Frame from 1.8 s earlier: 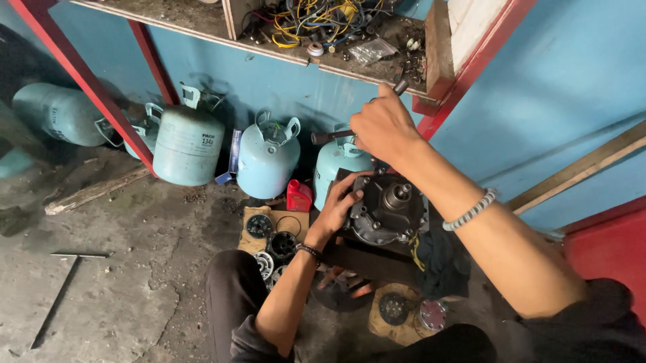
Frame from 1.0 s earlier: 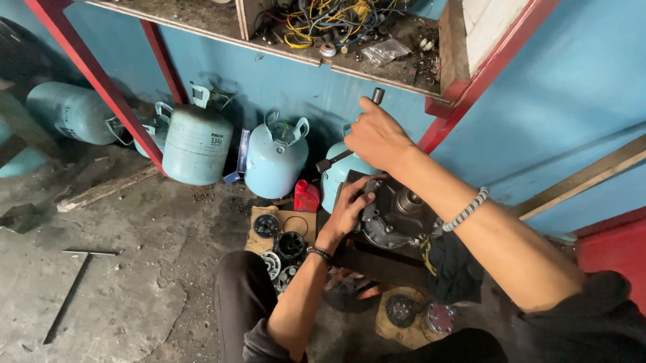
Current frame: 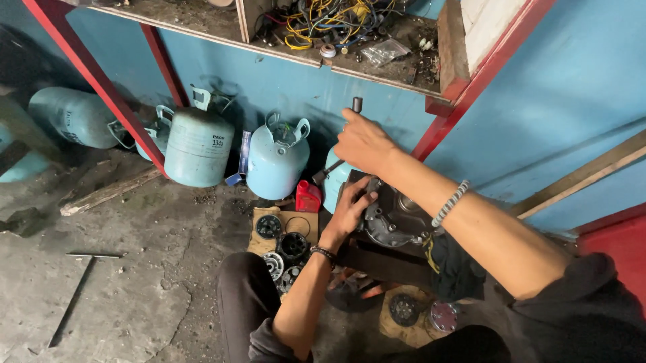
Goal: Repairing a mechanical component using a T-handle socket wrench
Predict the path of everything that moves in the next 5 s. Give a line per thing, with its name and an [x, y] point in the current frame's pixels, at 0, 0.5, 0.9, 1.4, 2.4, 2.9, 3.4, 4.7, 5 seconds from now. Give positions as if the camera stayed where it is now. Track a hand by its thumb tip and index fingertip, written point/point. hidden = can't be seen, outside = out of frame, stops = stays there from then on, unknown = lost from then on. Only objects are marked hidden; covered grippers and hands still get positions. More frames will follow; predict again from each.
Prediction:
Y-shaped metal socket wrench: [353, 150] [355, 150] [355, 150] [377, 121] [417, 139] [413, 137] [413, 139] [413, 136] [409, 145]
left hand: [380, 194]/[382, 181] [375, 194]/[378, 191] [376, 196]/[380, 192] [375, 197]/[379, 188] [372, 192]/[382, 184] [375, 176]/[382, 155] [397, 191]/[402, 168] [396, 168]/[401, 170] [395, 170]/[399, 172]
right hand: [354, 142]/[358, 151] [356, 140]/[359, 150] [355, 140]/[357, 150] [370, 125]/[379, 127] [408, 156]/[421, 157] [408, 157]/[408, 155] [398, 149]/[414, 150] [419, 147]/[425, 134] [396, 156]/[420, 146]

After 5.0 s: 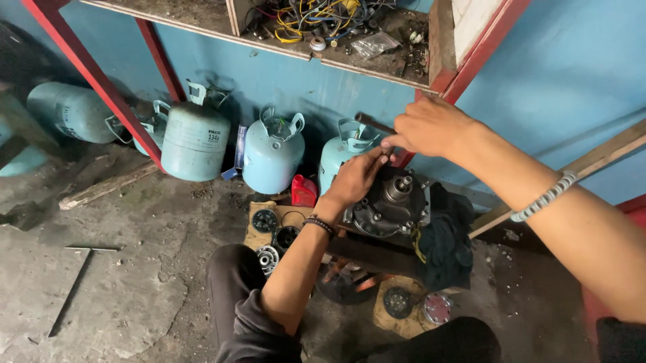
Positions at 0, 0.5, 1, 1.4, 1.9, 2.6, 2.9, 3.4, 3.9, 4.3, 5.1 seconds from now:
right hand: [388, 144]/[413, 135] [394, 122]/[421, 129] [402, 130]/[402, 132] [393, 139]/[405, 133] [412, 131]/[415, 92] [388, 146]/[411, 134] [386, 139]/[407, 133] [420, 136]/[423, 106] [390, 149]/[400, 131] [401, 153]/[416, 137] [439, 118]/[410, 104]

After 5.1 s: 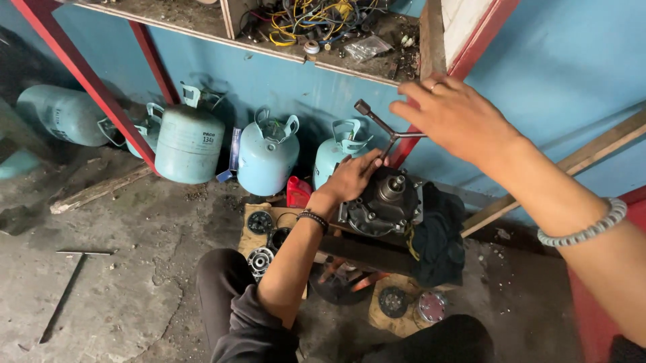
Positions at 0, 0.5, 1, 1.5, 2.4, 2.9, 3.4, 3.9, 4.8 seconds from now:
Y-shaped metal socket wrench: [395, 134] [403, 137] [403, 138] [395, 135] [412, 132] [406, 137] [406, 137] [399, 134] [396, 137]
left hand: [381, 161]/[385, 163] [382, 161]/[386, 163] [382, 160]/[384, 157] [380, 161]/[387, 157] [369, 156]/[380, 148] [370, 154]/[379, 159] [372, 152]/[361, 180] [372, 152]/[358, 181] [370, 169]/[381, 156]
right hand: [428, 115]/[399, 102] [399, 141]/[393, 125] [386, 157]/[405, 134] [379, 137]/[401, 159] [402, 137]/[418, 143] [400, 149]/[410, 151] [398, 153]/[415, 151] [390, 150]/[406, 147] [383, 151]/[397, 150]

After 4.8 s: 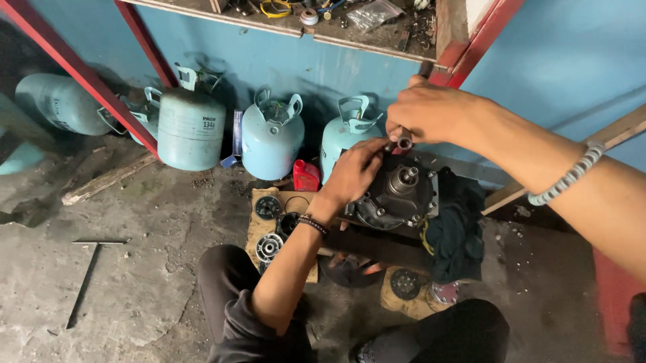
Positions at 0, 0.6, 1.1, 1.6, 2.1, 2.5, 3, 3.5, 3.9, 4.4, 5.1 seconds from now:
Y-shaped metal socket wrench: [408, 119] [397, 120] [460, 124] [483, 214] [495, 224] [493, 196] [463, 174] [460, 167] [456, 160] [464, 161] [459, 162]
left hand: [379, 158]/[391, 142] [382, 155]/[398, 143] [375, 152]/[374, 127] [374, 216]/[364, 169] [408, 226]/[343, 170] [399, 234]/[336, 179] [441, 207]/[439, 187] [444, 191]/[437, 190] [445, 188]/[440, 182] [451, 182]/[444, 175] [442, 187]/[446, 182]
right hand: [393, 136]/[409, 134] [385, 136]/[402, 149] [441, 123]/[445, 138] [480, 227]/[467, 210] [497, 233]/[484, 220] [479, 202]/[470, 200] [449, 182]/[457, 178] [440, 177]/[463, 166] [460, 174]/[454, 159] [467, 155]/[476, 155] [454, 158]/[475, 170]

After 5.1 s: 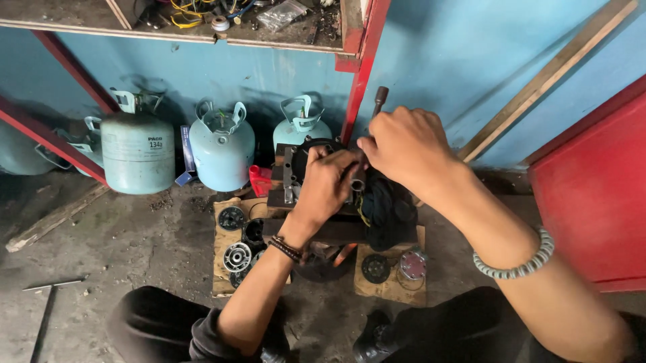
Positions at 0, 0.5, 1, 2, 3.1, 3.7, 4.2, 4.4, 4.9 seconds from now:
Y-shaped metal socket wrench: [369, 144] [384, 152] [365, 145] [368, 147] [369, 146] [368, 150] [368, 144] [370, 151] [364, 149]
right hand: [363, 142]/[386, 149] [373, 147]/[394, 150] [366, 145]/[386, 160] [369, 144]/[376, 152] [374, 154]/[368, 132] [367, 150]/[389, 126] [365, 147]/[378, 109] [367, 149]/[383, 106] [364, 155]/[383, 158]

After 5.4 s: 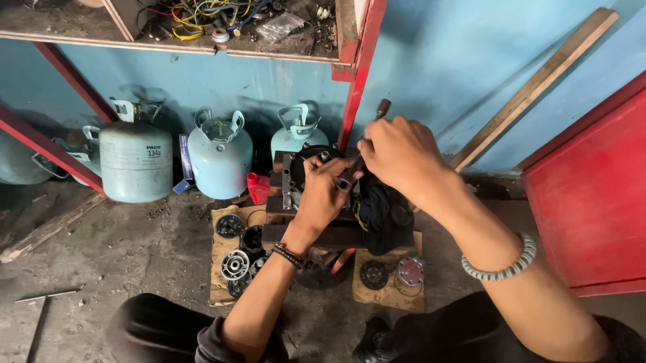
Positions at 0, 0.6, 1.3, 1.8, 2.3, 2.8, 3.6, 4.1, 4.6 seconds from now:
right hand: [363, 149]/[376, 157] [362, 164]/[381, 160] [359, 161]/[377, 158] [367, 166]/[372, 154] [354, 158]/[373, 165] [377, 164]/[362, 151] [355, 156]/[376, 150] [357, 159]/[377, 174] [396, 154]/[360, 150]

